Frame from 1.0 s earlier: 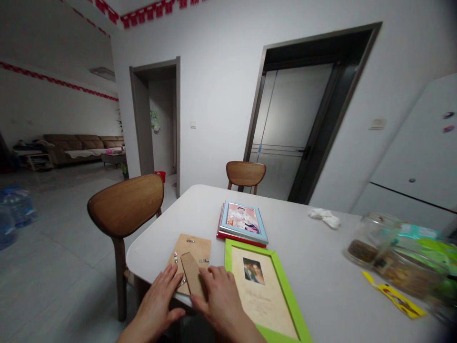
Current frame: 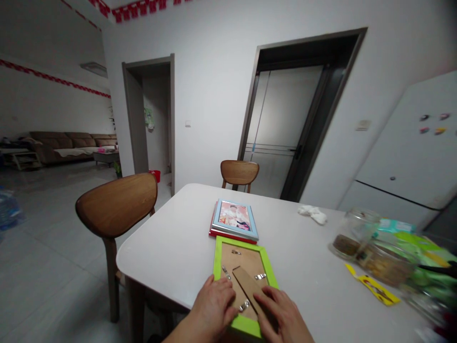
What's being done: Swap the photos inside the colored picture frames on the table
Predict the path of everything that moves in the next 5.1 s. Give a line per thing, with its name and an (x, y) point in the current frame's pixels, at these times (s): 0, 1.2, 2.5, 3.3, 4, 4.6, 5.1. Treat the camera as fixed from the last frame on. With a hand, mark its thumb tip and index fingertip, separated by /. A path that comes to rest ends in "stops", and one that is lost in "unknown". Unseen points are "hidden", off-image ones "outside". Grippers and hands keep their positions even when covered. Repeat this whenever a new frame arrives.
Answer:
green picture frame: (244, 279) (239, 277) (238, 276) (237, 277) (254, 267) (314, 282) (321, 281)
brown backing board with stand: (243, 278) (239, 278) (238, 276) (237, 278) (249, 261) hidden hidden
left hand: (239, 313)/(240, 305) (230, 334)/(228, 302) (230, 335)/(226, 306) (226, 333)/(226, 294) (247, 321)/(247, 301) (282, 295)/(270, 270) (290, 308)/(293, 290)
right hand: (261, 312)/(254, 294) (256, 278)/(255, 281) (227, 278)/(217, 274) (234, 245)/(236, 247) (270, 275)/(261, 269) (334, 280)/(337, 268) (340, 275)/(335, 268)

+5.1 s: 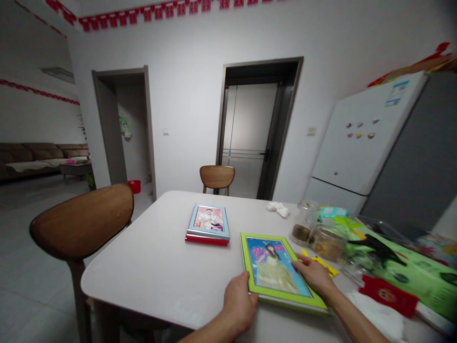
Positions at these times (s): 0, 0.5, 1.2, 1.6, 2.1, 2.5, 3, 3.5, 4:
green picture frame: (275, 268) (272, 265) (265, 267) stops
light blue picture frame: (209, 220) (209, 220) (203, 235) (193, 249) (183, 262) (197, 280) (201, 288) stops
brown backing board with stand: hidden hidden hidden hidden hidden (185, 277) (194, 283) (197, 283) (194, 280)
pink portrait photo with cream insert: (209, 219) (209, 219) (203, 234) (194, 248) (187, 262) hidden hidden hidden hidden
left hand: (252, 297)/(256, 281) (223, 283)/(222, 264) (193, 250)/(195, 250) (182, 269)/(181, 257) (173, 293)/(175, 272) (194, 322)/(205, 299) (210, 333)/(220, 321) (181, 296)/(181, 268) (178, 293)/(181, 268)
right hand: (293, 260)/(291, 255) (246, 246)/(244, 239) (205, 261)/(202, 254) (205, 269)/(206, 254) (194, 281)/(198, 258) (212, 270)/(208, 257) (229, 287)/(223, 271) (223, 276)/(218, 275) (201, 300)/(192, 294)

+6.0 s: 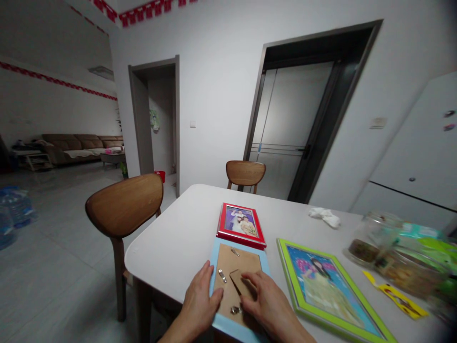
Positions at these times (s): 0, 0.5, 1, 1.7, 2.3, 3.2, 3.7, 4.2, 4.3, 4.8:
light blue picture frame: (239, 285) (249, 286) (242, 288) (256, 286) (245, 286) stops
brown backing board with stand: (239, 284) (229, 275) (177, 263) stops
pink portrait photo with cream insert: hidden hidden (242, 288) (244, 263) (207, 285) (211, 285) (210, 251) (254, 282) (255, 284) (247, 282)
left hand: (217, 290)/(212, 266) (216, 266)/(216, 259) (169, 252)/(170, 249) (249, 294)/(257, 266) (182, 282)/(182, 270) (188, 325)/(206, 287) (199, 276)/(205, 263) (222, 298)/(218, 271) (222, 314)/(223, 280) (229, 323)/(228, 283)
right hand: (247, 295)/(240, 276) (242, 288)/(236, 268) (269, 291)/(266, 268) (269, 266)/(275, 245) (271, 287)/(268, 270) (230, 283)/(232, 259) (234, 265)/(234, 257) (266, 270)/(262, 261) (265, 272)/(261, 261) (260, 271)/(255, 256)

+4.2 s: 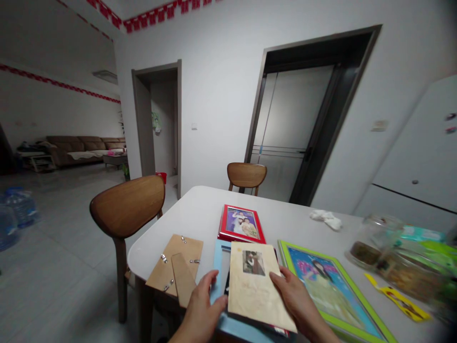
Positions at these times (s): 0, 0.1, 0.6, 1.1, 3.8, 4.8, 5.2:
brown backing board with stand: (179, 266) (179, 266) (179, 266) (179, 266) (243, 283) stops
pink portrait photo with cream insert: (256, 283) (256, 285) (248, 283) (245, 287) hidden hidden hidden
left hand: (224, 298)/(220, 271) (224, 313)/(225, 280) (231, 323)/(230, 283) (237, 324)/(235, 297) (238, 310)/(240, 304) outside/(238, 300) outside/(238, 302)
right hand: (267, 271)/(264, 262) (267, 273)/(263, 262) (262, 272)/(257, 257) (258, 278)/(260, 277) (266, 323)/(262, 305) (264, 276)/(259, 281) (265, 281)/(261, 287)

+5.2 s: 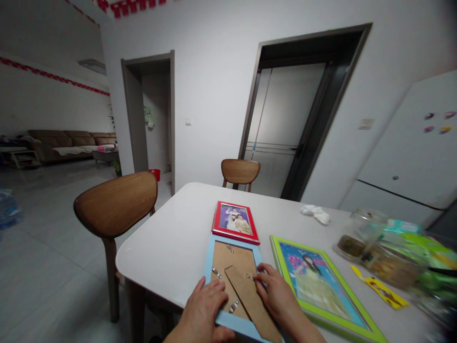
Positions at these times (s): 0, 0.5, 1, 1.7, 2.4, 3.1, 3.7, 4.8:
left hand: outside/(230, 301) (236, 342)/(232, 314) (234, 341)/(230, 314) (237, 342)/(229, 316) (233, 342)/(228, 316) (232, 340)/(230, 309) (229, 342)/(228, 303) (229, 330)/(232, 309)
right hand: (258, 278)/(253, 284) (218, 272)/(216, 280) (224, 263)/(220, 261) (230, 246)/(231, 249) (233, 248)/(233, 250) (230, 245)/(233, 248) (229, 245)/(232, 249) (241, 337)/(229, 306)

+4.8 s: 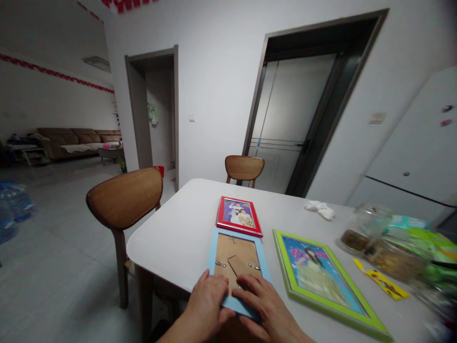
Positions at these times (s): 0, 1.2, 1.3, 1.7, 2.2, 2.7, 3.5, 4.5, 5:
light blue picture frame: (238, 268) (295, 249) (306, 253) (327, 265) (325, 264) (321, 268) stops
pink portrait photo with cream insert: hidden (295, 247) (307, 251) (327, 263) (323, 262) (321, 266) stops
red frame with purple photo: (239, 214) (239, 214) (239, 214) (239, 214) (241, 213) (238, 232) (241, 253) (234, 266) (235, 268)
left hand: (233, 310)/(235, 292) (292, 278)/(280, 261) (292, 272)/(280, 260) (313, 291)/(305, 283) (249, 241)/(250, 227) (232, 253)/(237, 254) (232, 303)/(240, 267) (212, 294)/(207, 261) (214, 297)/(209, 268)
right hand: (243, 317)/(233, 290) (323, 262)/(327, 251) (334, 264)/(335, 251) (359, 270)/(352, 261) (312, 257)/(306, 247) (259, 240)/(264, 233) (268, 267)/(258, 254) (240, 289)/(236, 271) (240, 290)/(235, 273)

